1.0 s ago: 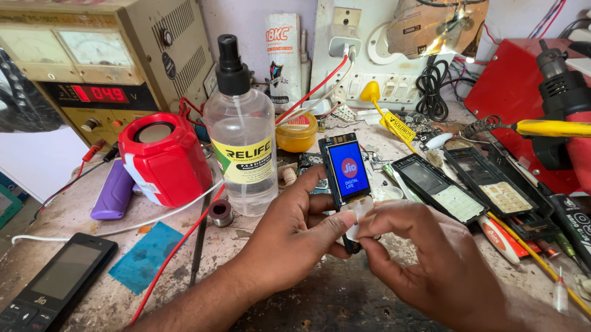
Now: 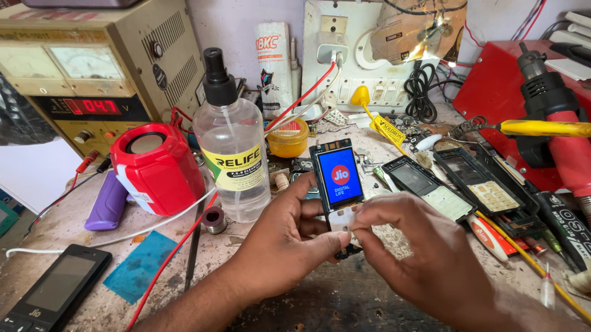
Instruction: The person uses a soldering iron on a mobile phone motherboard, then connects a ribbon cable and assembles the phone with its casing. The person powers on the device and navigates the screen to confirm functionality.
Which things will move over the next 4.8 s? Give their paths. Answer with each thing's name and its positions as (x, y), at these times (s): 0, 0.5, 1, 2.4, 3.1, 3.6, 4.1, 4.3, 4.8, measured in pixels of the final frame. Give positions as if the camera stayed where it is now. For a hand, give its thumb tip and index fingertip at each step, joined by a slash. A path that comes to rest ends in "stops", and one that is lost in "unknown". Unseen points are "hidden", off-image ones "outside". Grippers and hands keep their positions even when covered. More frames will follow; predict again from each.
left hand: (345, 239)/(342, 184) (347, 243)/(345, 186) (342, 238)/(348, 173) (341, 228)/(342, 176) (338, 230)/(344, 192) stops
right hand: (359, 234)/(371, 213) (370, 219)/(353, 194) (364, 220)/(343, 201) (360, 222)/(342, 191) (353, 225)/(336, 190) (353, 227)/(335, 194) (353, 225)/(335, 197) (353, 225)/(334, 193) (351, 224)/(336, 190)

